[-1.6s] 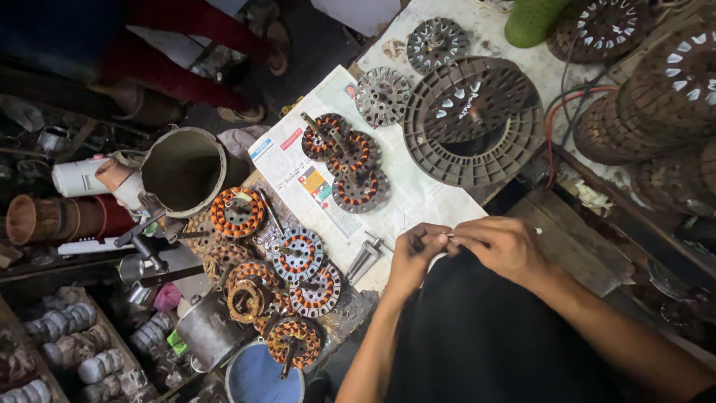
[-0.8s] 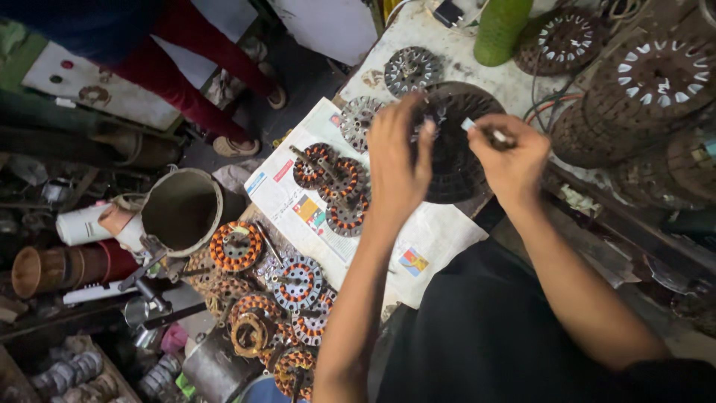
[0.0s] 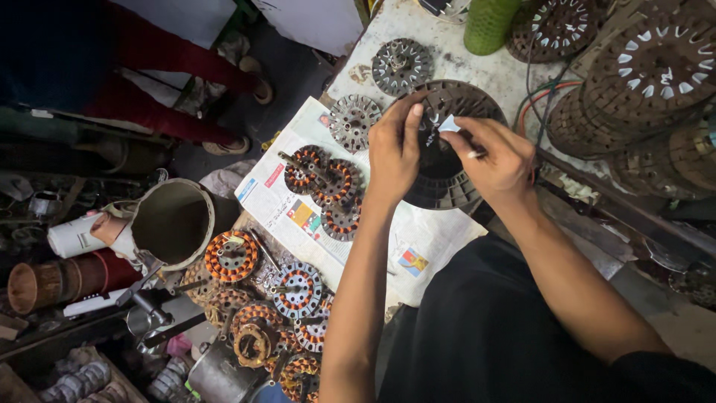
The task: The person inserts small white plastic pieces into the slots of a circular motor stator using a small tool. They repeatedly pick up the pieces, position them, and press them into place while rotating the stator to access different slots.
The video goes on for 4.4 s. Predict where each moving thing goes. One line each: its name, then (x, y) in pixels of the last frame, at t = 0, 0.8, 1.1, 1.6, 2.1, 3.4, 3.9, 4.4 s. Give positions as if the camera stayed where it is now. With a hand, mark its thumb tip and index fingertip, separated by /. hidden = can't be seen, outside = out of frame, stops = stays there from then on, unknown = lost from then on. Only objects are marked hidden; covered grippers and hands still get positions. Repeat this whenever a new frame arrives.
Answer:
thin white-tipped stick tool: (477, 153) (518, 187) (508, 188) (483, 136) hidden hidden (542, 141) (492, 251)
small white plastic insert: (449, 124) (471, 169) (460, 181) (448, 120) (442, 114) hidden hidden hidden
left hand: (417, 106)/(423, 95) (469, 179)/(465, 159) (452, 186)/(451, 175) (414, 114)/(402, 88) (417, 110)/(422, 93) (432, 111)/(423, 91) (411, 142)/(380, 116) (388, 241)/(382, 238)
right hand: (447, 132)/(460, 118) (479, 173)/(488, 156) (464, 190)/(468, 167) (453, 126)/(456, 118) (446, 116)/(452, 111) (453, 119)/(450, 85) (543, 104)/(551, 107) (477, 238)/(469, 241)

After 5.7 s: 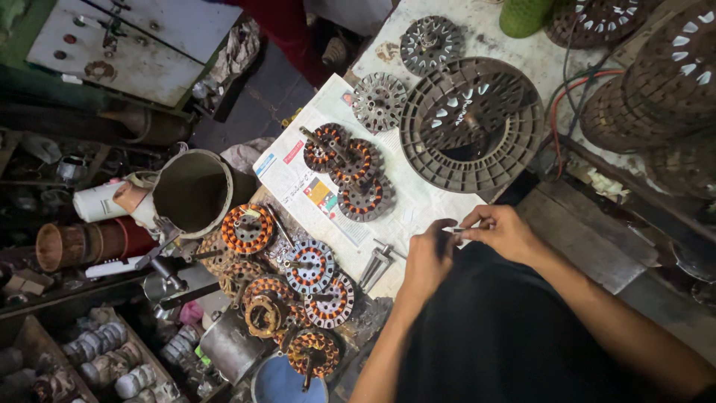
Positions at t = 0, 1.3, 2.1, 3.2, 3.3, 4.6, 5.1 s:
dark slotted motor stator: (472, 112) (472, 112) (469, 95) (448, 115) (446, 115) (454, 116) (452, 108)
thin white-tipped stick tool: (470, 227) (504, 215) (510, 162) (494, 91) (500, 79) (516, 84) (510, 64)
small white plastic insert: (451, 229) (474, 218) (471, 156) (462, 95) (457, 95) (464, 101) hidden
left hand: (452, 236)/(452, 225) (468, 220)/(471, 213) (491, 57)/(480, 47) (430, 94)/(437, 83) (431, 95)/(438, 84) (434, 95)/(442, 82) (437, 96)/(440, 83)
right hand: (464, 235)/(463, 228) (479, 235)/(480, 215) (477, 165)/(482, 156) (460, 100)/(470, 90) (460, 100)/(470, 92) (463, 109)/(479, 77) (466, 105)/(460, 66)

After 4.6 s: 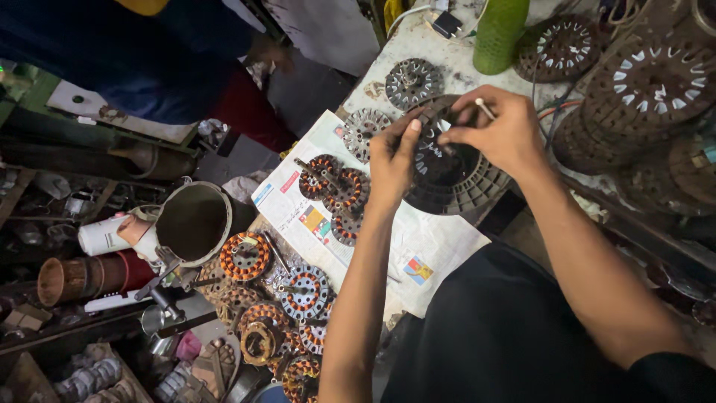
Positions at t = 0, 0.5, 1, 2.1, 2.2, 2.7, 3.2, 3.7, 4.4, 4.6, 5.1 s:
dark slotted motor stator: (436, 140) (434, 132) (441, 131) (452, 143) (452, 143) (452, 143) (452, 143) (452, 143) (452, 143) (452, 143) (445, 140)
thin white-tipped stick tool: (487, 110) (480, 93) (466, 98) (505, 213) (501, 222) (493, 238) (467, 254) (471, 252) (476, 248) (513, 238) (485, 129)
small white plastic insert: hidden hidden hidden hidden hidden hidden (454, 257) (453, 260) (459, 247) (469, 236) (460, 122)
left hand: (416, 121)/(424, 111) (419, 121)/(422, 111) (437, 130)/(423, 119) (405, 245)/(396, 238) (409, 241)/(395, 231) (418, 245)/(411, 243) (452, 264)/(445, 250) (448, 255)/(447, 253) (459, 246)/(460, 247) (465, 234)/(466, 228) (433, 111)/(434, 100)
right hand: (443, 133)/(455, 105) (445, 129)/(438, 96) (450, 130)/(440, 105) (515, 214)/(507, 207) (510, 223)/(500, 217) (486, 249)/(476, 242) (467, 260)/(458, 248) (462, 254)/(459, 248) (470, 256)/(468, 246) (477, 242)/(478, 235) (469, 129)/(473, 120)

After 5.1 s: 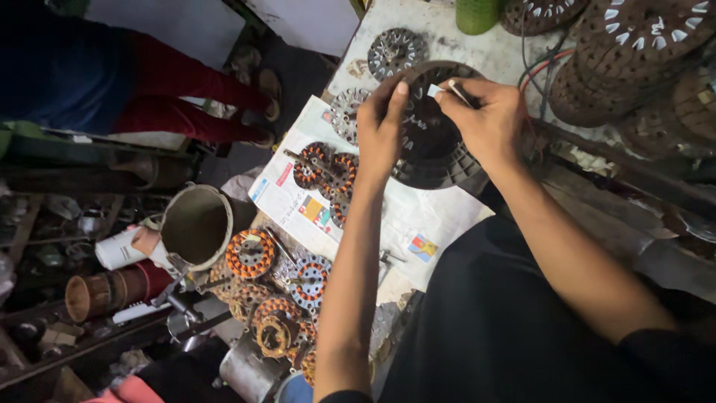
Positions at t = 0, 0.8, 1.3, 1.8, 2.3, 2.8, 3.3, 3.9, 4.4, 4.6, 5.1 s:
dark slotted motor stator: (423, 112) (426, 110) (422, 107) (441, 117) (441, 117) (441, 117) (441, 117) (441, 117) (441, 117) (441, 117) (439, 104)
thin white-tipped stick tool: (461, 95) (480, 74) (462, 54) (568, 124) (542, 163) (479, 211) (474, 212) (482, 206) (489, 200) hidden hidden
small white plastic insert: hidden hidden hidden hidden hidden (455, 227) (447, 218) (451, 219) (466, 199) (469, 145) (456, 103)
left hand: (403, 83)/(406, 71) (401, 85)/(408, 72) (383, 90)/(386, 73) (376, 233)/(366, 226) (392, 233)/(384, 230) (442, 231)/(436, 227) (446, 222)/(441, 213) (450, 218)/(446, 221) (467, 200)/(462, 191) (446, 147)/(435, 137) (429, 79)/(417, 67)
right hand: (444, 97)/(448, 87) (435, 100)/(444, 69) (432, 89)/(426, 60) (540, 133)/(529, 115) (513, 175)/(502, 162) (479, 219)/(474, 215) (462, 221)/(458, 207) (470, 229)/(462, 216) (477, 201)/(475, 188) (480, 152)/(479, 140) (465, 106)/(466, 99)

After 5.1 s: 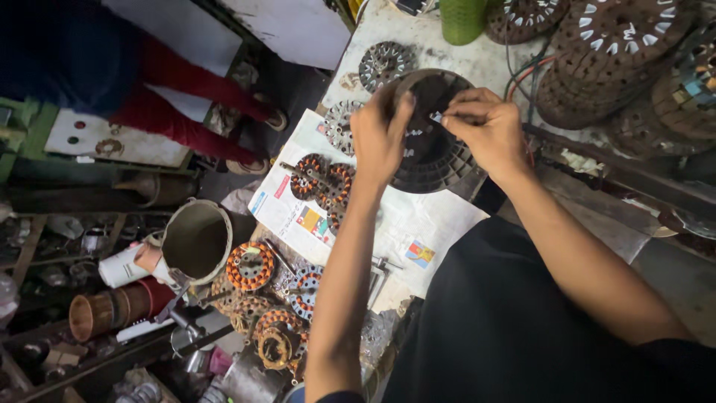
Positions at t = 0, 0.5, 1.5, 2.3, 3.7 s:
dark slotted motor stator: (423, 118) (413, 131) (422, 120) (422, 120) (411, 128)
thin white-tipped stick tool: hidden hidden hidden (482, 192) (447, 112)
small white plastic insert: (437, 116) (421, 108) (438, 176) (440, 191) (412, 107)
left hand: (408, 95)/(397, 84) (395, 119)/(387, 105) (435, 184)/(434, 174) (437, 197)/(429, 187) (392, 117)/(387, 99)
right hand: (447, 119)/(447, 112) (432, 113)/(433, 104) (447, 181)/(450, 165) (450, 196)/(446, 177) (423, 109)/(425, 98)

